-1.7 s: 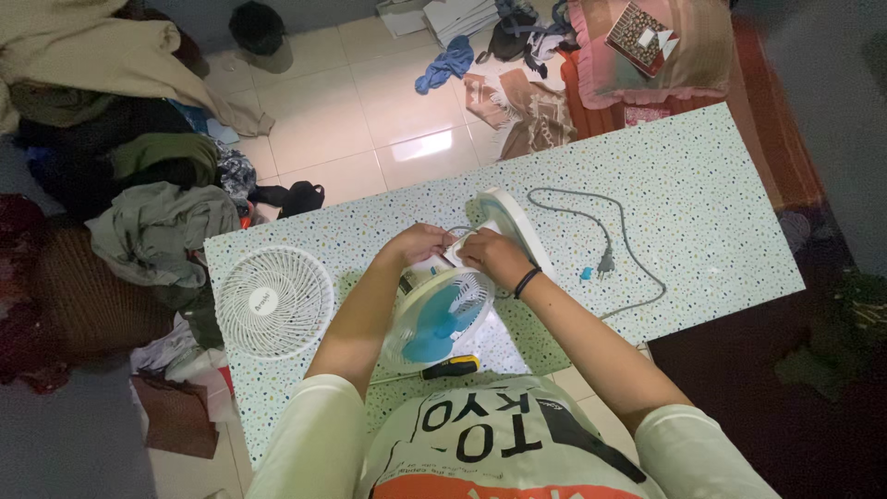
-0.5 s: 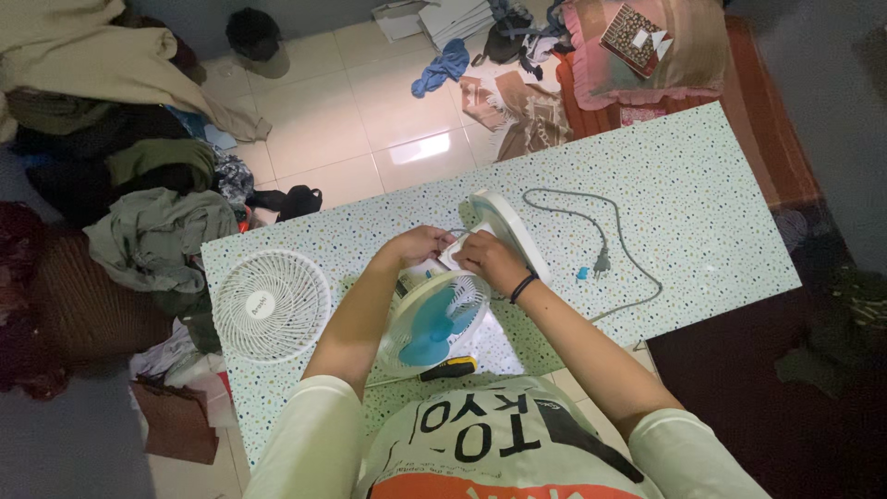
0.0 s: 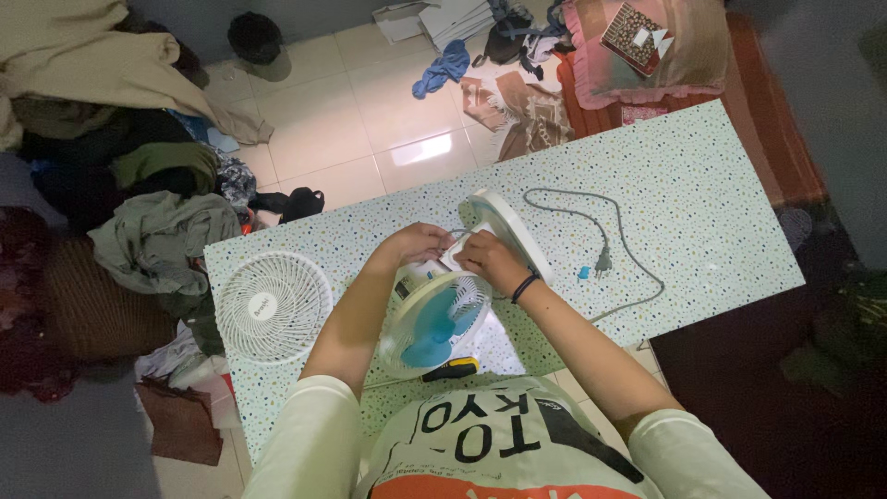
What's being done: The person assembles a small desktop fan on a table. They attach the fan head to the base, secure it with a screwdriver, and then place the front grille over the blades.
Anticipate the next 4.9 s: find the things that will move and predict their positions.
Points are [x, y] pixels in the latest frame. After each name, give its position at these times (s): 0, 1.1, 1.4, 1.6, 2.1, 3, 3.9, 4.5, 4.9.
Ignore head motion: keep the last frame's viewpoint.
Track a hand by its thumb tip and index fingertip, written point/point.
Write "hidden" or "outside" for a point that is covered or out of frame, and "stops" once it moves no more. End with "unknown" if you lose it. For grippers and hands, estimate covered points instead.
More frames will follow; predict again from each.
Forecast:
left hand: [450, 241]/[450, 243] [445, 271]/[456, 252] [442, 248]/[449, 253] [448, 250]/[451, 254] [451, 247]/[459, 253] [450, 247]/[454, 250] [440, 256]/[448, 252] [452, 246]/[454, 243] [447, 252]/[441, 261]
right hand: [462, 267]/[459, 260] [460, 268]/[457, 263] [461, 268]/[458, 263] [461, 267]/[458, 262] [461, 267]/[457, 261] [462, 266]/[463, 260] [459, 264]/[476, 265] [464, 262]/[460, 251] [463, 262]/[462, 254]

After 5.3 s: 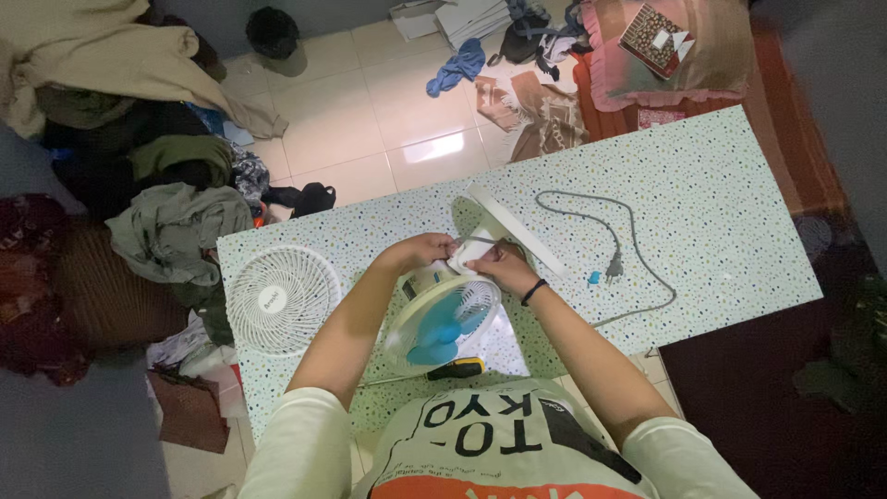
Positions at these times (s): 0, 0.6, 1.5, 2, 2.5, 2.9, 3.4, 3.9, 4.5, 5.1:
white and blue desk fan: [455, 286] [459, 288] [487, 301] [492, 301] stops
left hand: [454, 255]/[459, 256] [440, 248]/[442, 252] [462, 286]/[465, 278] [464, 276]/[471, 281] [467, 287]/[469, 279] [471, 272]/[468, 287] [474, 289]/[469, 282] [475, 275]/[481, 282] [471, 274]/[473, 276] [472, 283]/[472, 279]
right hand: [470, 267]/[477, 260] [468, 266]/[468, 254] [499, 279]/[484, 268] [504, 282]/[489, 269] stops

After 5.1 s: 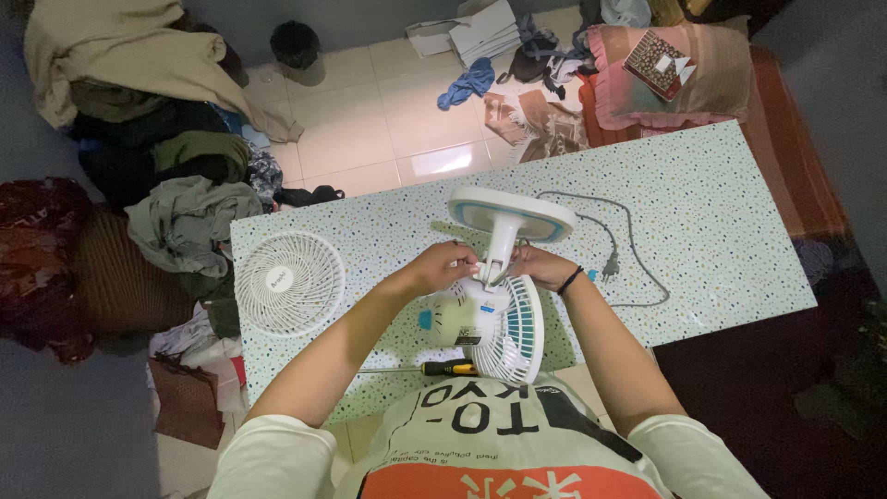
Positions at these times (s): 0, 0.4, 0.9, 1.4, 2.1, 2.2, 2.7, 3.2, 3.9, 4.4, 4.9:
white and blue desk fan: [493, 295] [493, 295] [494, 295] [493, 294] [493, 293] [493, 293] [500, 284] [475, 265] [437, 260] [425, 274] [427, 274]
left hand: [475, 271]/[475, 267] [474, 279]/[476, 270] [467, 278]/[476, 273] [469, 277]/[469, 270] [474, 268]/[481, 274] [476, 267]/[482, 274] [457, 276]/[462, 267] [436, 271]/[422, 208] [441, 221]/[414, 188] [432, 243]/[416, 208] [442, 249]/[434, 206]
right hand: [506, 276]/[491, 268] [505, 276]/[489, 268] [506, 273]/[493, 267] [506, 270]/[492, 265] [504, 271]/[490, 266] [504, 269]/[491, 266] [508, 233]/[499, 233] [504, 193]/[484, 216] [473, 302]/[471, 295] [506, 280]/[510, 277] [474, 287]/[463, 265]

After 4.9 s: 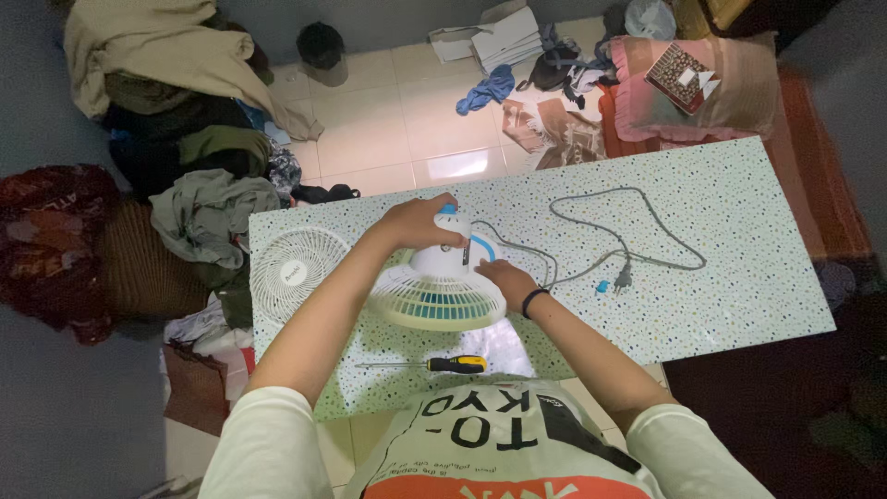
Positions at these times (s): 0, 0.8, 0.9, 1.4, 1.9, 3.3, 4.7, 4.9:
white and blue desk fan: [442, 274] [453, 250] [453, 252] [465, 269] [461, 262] [477, 266] [508, 278] [501, 282]
small blue knob: [601, 286] [601, 286] [601, 286] [601, 286] [601, 286] [547, 232] [533, 205] [507, 210]
left hand: [459, 250]/[453, 207] [478, 206]/[456, 193] [479, 208]/[457, 193] [485, 224]/[466, 204] [471, 206]/[449, 213] [480, 231]/[483, 198] [469, 319]/[470, 243] [446, 307]/[465, 270]
right hand: [487, 291]/[477, 269] [489, 306]/[494, 290] [481, 313]/[485, 285] [470, 329]/[474, 295] [554, 287]/[553, 282] [548, 212]/[546, 228] [523, 210]/[517, 206] [494, 211]/[488, 212]

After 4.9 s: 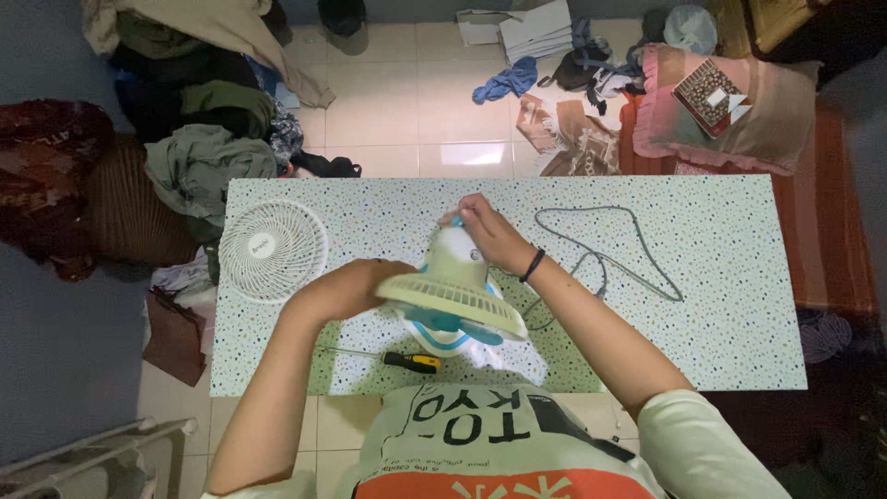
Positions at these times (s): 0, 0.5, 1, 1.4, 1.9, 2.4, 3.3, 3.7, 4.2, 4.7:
white and blue desk fan: [453, 288] [467, 270] [452, 273] [451, 276] [451, 278] [454, 279] [451, 299] stops
small blue knob: [456, 220] [513, 215] [511, 254] [506, 268] [497, 271] [499, 299] stops
left hand: [393, 305]/[419, 271] [419, 216]/[433, 211] [428, 206]/[444, 194] [404, 215]/[431, 188] [413, 216]/[437, 193] [455, 260]/[436, 196] [441, 305]/[459, 232] [453, 263]/[449, 219] [449, 257]/[450, 222] [456, 252]/[456, 227]
right hand: [463, 213]/[458, 214] [523, 208]/[520, 207] [517, 257]/[518, 249] [509, 281]/[507, 261] [499, 282]/[496, 263] [491, 300]/[497, 235] [552, 294]/[554, 292] [555, 318]/[561, 318] [558, 318]/[560, 316] [551, 294]/[557, 293]

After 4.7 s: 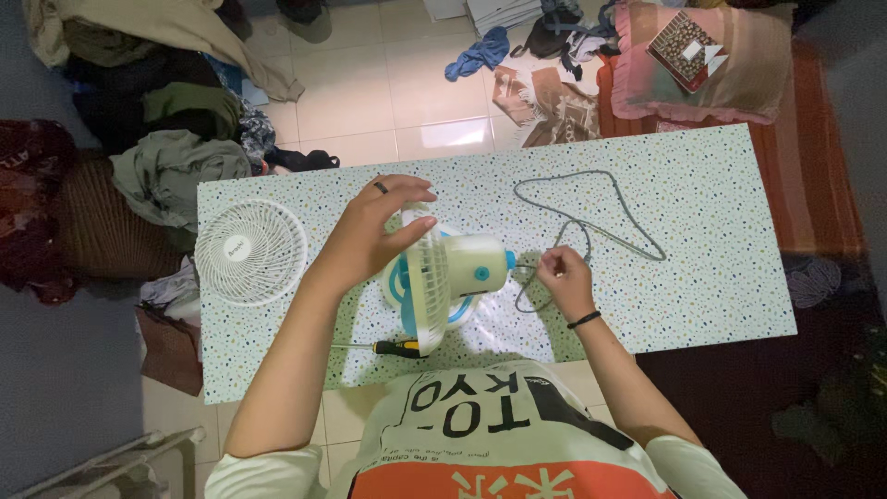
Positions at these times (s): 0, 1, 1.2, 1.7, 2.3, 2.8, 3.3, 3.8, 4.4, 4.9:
black and yellow screwdriver: [392, 348] [392, 348] [392, 348] [392, 348] [392, 348] [392, 348] [409, 351] [389, 361] [285, 291] [355, 203]
small metal screw: [552, 272] [497, 246] [493, 243] [497, 257] [493, 255] [473, 324] [411, 423] [425, 418] hidden hidden
left hand: [433, 226]/[431, 201] [491, 250]/[492, 241] [484, 249]/[486, 239] [490, 257]/[498, 248] [486, 262]/[491, 243] [405, 298]/[408, 281] [387, 356]/[399, 337] [370, 364]/[376, 352] [298, 304]/[286, 283] [370, 212]/[350, 195]
right hand: [539, 262]/[546, 260] [497, 254]/[503, 247] [489, 283]/[496, 258] [490, 278]/[500, 262] [500, 266]/[505, 256] [475, 323]/[483, 321] [413, 426]/[416, 421] [430, 426]/[433, 422] [492, 338]/[494, 330] [502, 290]/[502, 284]

